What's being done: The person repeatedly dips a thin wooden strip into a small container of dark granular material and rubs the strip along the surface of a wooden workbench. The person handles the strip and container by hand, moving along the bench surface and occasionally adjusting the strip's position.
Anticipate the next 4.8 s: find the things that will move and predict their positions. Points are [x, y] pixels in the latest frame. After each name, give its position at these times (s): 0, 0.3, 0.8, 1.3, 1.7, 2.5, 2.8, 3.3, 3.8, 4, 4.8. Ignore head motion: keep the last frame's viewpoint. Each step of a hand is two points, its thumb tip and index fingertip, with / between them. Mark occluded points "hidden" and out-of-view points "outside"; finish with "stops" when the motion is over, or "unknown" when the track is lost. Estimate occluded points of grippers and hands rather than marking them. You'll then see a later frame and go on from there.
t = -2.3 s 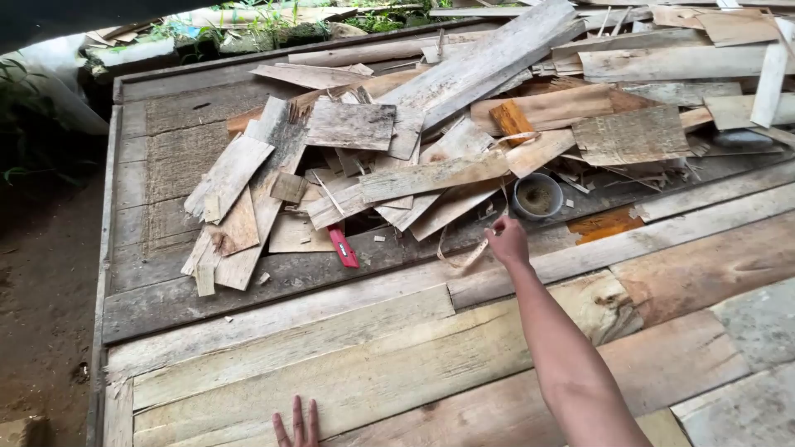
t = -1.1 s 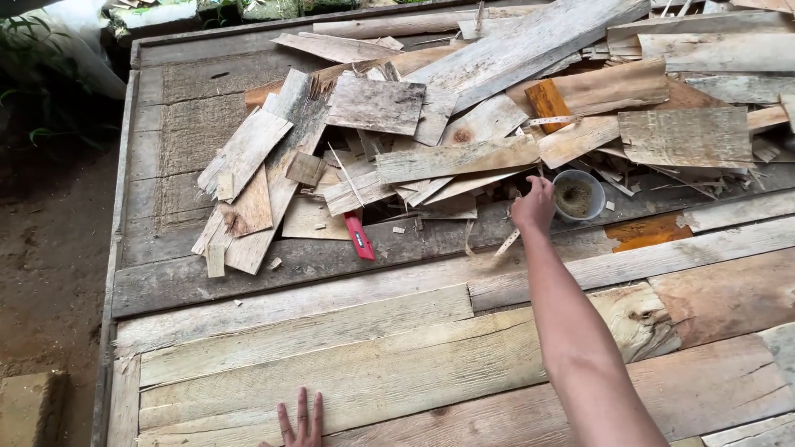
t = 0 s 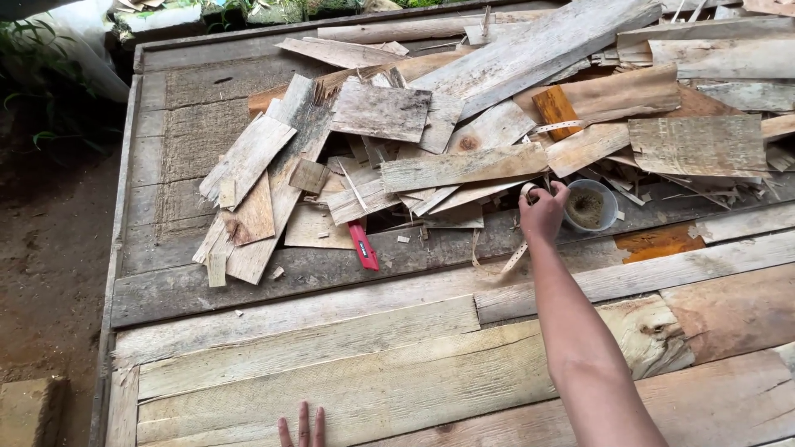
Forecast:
thin perforated tan strip: [514, 258] [506, 250] [489, 283] [457, 436] [464, 415] [428, 446] outside [606, 426] [548, 338] [516, 379] outside
small plastic cup with dark contents: [590, 205] [590, 205] [590, 205] [590, 205] [590, 205] [590, 205] [590, 205] [590, 205] [587, 207] [596, 221] [546, 443]
left hand: [334, 435]/[319, 407] [335, 436]/[320, 407] outside/[319, 404] outside outside outside outside outside [479, 441]/[492, 434] outside [414, 444]/[403, 421]
right hand: [521, 195]/[528, 194] [521, 194]/[526, 195] [465, 319]/[468, 313] outside outside [457, 391]/[450, 370] [494, 395]/[469, 401] [624, 306]/[618, 314] [600, 232]/[595, 236] [617, 247]/[607, 250] [602, 391]/[604, 407]

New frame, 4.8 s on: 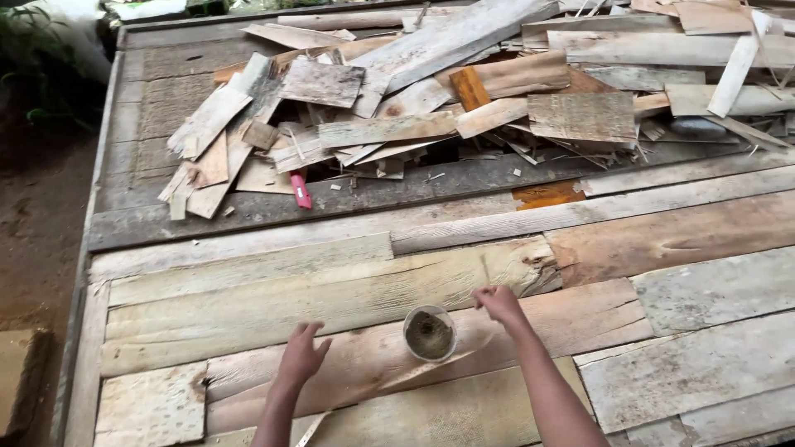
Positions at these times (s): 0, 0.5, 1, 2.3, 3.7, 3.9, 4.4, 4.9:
thin perforated tan strip: [429, 368] [472, 319] [470, 322] [393, 392] [310, 428] [316, 421] [318, 416] [325, 410]
small plastic cup with dark contents: [430, 334] [430, 334] [430, 334] [383, 359] [254, 389] [266, 383] stops
left hand: [329, 340]/[324, 325] [406, 262]/[406, 234] [403, 259]/[407, 237] [358, 362]/[359, 362] [235, 378]/[238, 366] [260, 370]/[260, 364] [235, 414]/[251, 394] [244, 419]/[254, 372]
right hand: [473, 294]/[474, 306] [484, 251]/[494, 246] [489, 244]/[492, 246] [449, 331]/[434, 358] [254, 404]/[253, 407] [250, 402]/[249, 407] [261, 394]/[264, 401] [273, 396]/[271, 402]

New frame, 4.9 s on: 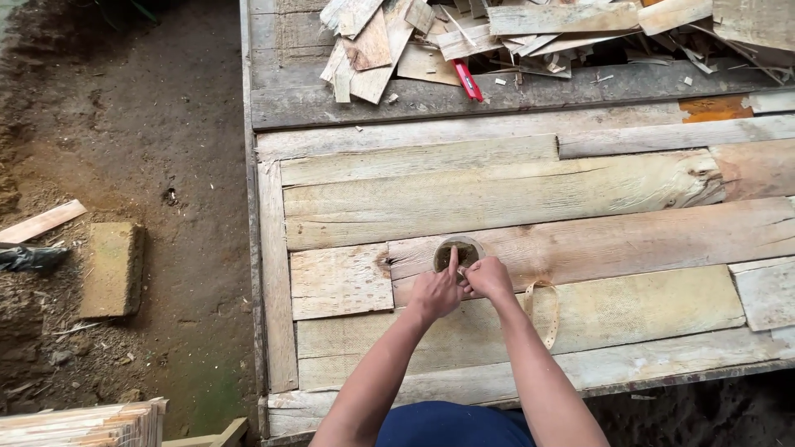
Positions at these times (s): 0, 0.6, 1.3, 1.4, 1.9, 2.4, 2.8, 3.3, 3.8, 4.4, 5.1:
thin perforated tan strip: [535, 286] [447, 286] [372, 251] [373, 252] [375, 249] [379, 249] [449, 268] [521, 288] [576, 276] [567, 265] [551, 253]
small plastic cup with dark contents: [458, 258] [458, 258] [458, 258] [458, 258] [458, 258] [458, 258] [458, 258] [458, 258] [467, 264] [470, 274] [469, 264]
left hand: [457, 288]/[454, 250] [431, 270]/[436, 265] [315, 202]/[326, 177] [316, 200]/[329, 174] [327, 201]/[339, 182] [328, 205]/[344, 190] [327, 209]/[342, 187] [367, 229]/[373, 201] [469, 287]/[475, 268] [476, 264]/[469, 254] [453, 269]/[447, 248]
right hand: [466, 275]/[460, 280] [422, 232]/[419, 237] [337, 188]/[339, 192] [337, 189]/[339, 193] [331, 187]/[333, 193] [337, 194]/[339, 193] [338, 201]/[339, 199] [565, 209]/[569, 211] [672, 208]/[679, 205] [494, 276]/[496, 263] [479, 275]/[473, 273]

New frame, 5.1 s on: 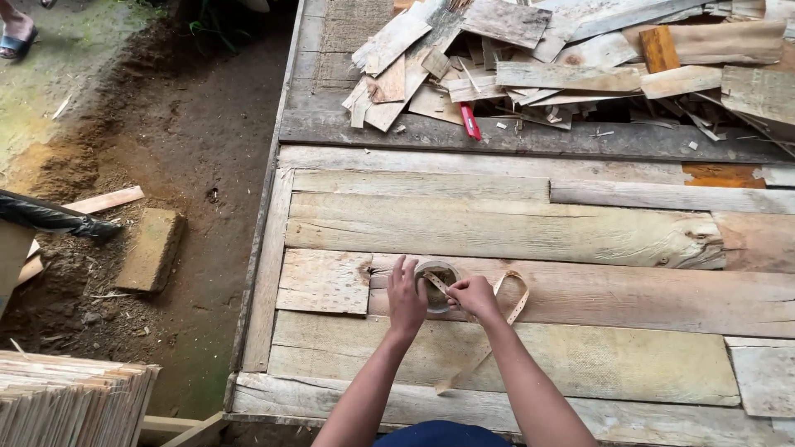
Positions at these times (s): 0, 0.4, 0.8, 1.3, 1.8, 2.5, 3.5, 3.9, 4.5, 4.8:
thin perforated tan strip: [519, 283] [518, 280] [517, 278] [476, 317] [458, 260] [462, 266] [475, 258] [501, 265] [541, 304] [549, 307]
left hand: [421, 281]/[418, 262] [434, 313]/[444, 280] [443, 315]/[446, 276] [438, 292]/[446, 271] [366, 196]/[378, 174] [371, 193]/[390, 172] [367, 183]/[394, 177] [386, 211]/[403, 184] [426, 268]/[430, 257] [425, 275]/[425, 266]
right hand: [448, 294]/[444, 291] [446, 292]/[446, 293] [447, 285]/[442, 288] [458, 236]/[461, 234] [388, 175]/[389, 177] [388, 177]/[388, 178] [388, 174]/[390, 175] [533, 254]/[534, 255] [538, 335]/[547, 328] [511, 334]/[498, 310]

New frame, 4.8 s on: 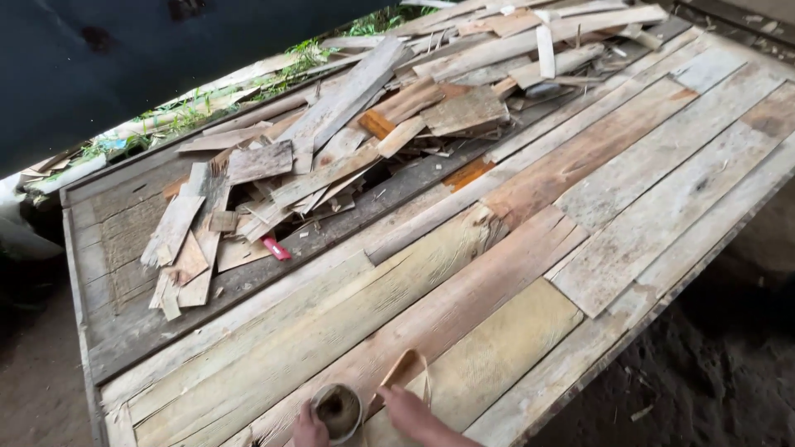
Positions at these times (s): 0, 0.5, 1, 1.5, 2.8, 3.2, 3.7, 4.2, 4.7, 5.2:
thin perforated tan strip: [410, 355] [426, 344] [512, 273] [541, 252] [502, 303] [503, 307] [501, 305] [474, 293] [392, 284] [385, 294]
small plastic cup with dark contents: [335, 412] [338, 411] [410, 347] [432, 331] stops
left hand: [312, 402]/[311, 392] [317, 402]/[322, 396] [387, 352]/[388, 345] [425, 311]/[419, 308] [413, 334]/[397, 319] [456, 355]/[441, 328] [448, 354]/[432, 318] [412, 321]/[411, 302] [351, 279]/[364, 256] [352, 280]/[363, 257]
right hand: [394, 403]/[375, 389] [406, 379]/[406, 386] [554, 284]/[577, 272] [492, 263]/[485, 261] [454, 331]/[452, 335] [448, 329]/[454, 340] [449, 327]/[447, 329] [433, 271]/[430, 271] [373, 247]/[373, 244] [363, 248]/[364, 253]

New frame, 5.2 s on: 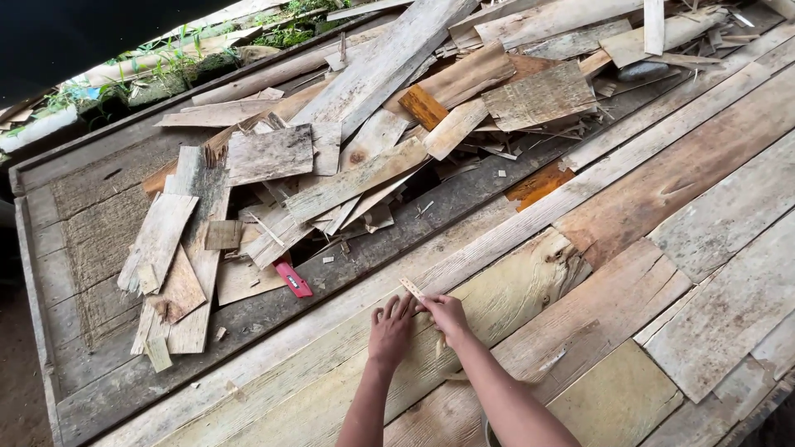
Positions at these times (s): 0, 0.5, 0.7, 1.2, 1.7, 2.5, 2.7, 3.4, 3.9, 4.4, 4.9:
thin perforated tan strip: [450, 366] [442, 372] [442, 377] [437, 371] [433, 371] [434, 375] [435, 377] [432, 370] [458, 378] [536, 354] [525, 295]
small plastic cup with dark contents: [492, 435] [492, 435] [492, 435] [492, 435] [492, 435] [492, 435] [492, 435] [492, 435] [492, 435] [492, 435] [517, 420]
left hand: [402, 333]/[415, 303] [386, 325]/[402, 299] [390, 324]/[408, 290] [394, 310]/[409, 285] [400, 303]/[411, 293] [423, 308]/[411, 294] [427, 313]/[411, 289] [427, 318]/[413, 287] [430, 317]/[411, 284] [424, 351]/[423, 327] [438, 358]/[430, 331]
right hand: [420, 298]/[420, 302] [421, 305]/[419, 309] [419, 307]/[418, 311] [416, 307]/[417, 318] [415, 314]/[417, 315] [421, 319]/[428, 317] [422, 322]/[426, 320] [424, 324]/[426, 327] [452, 326]/[464, 318] [588, 306]/[612, 308] outside/[509, 427]

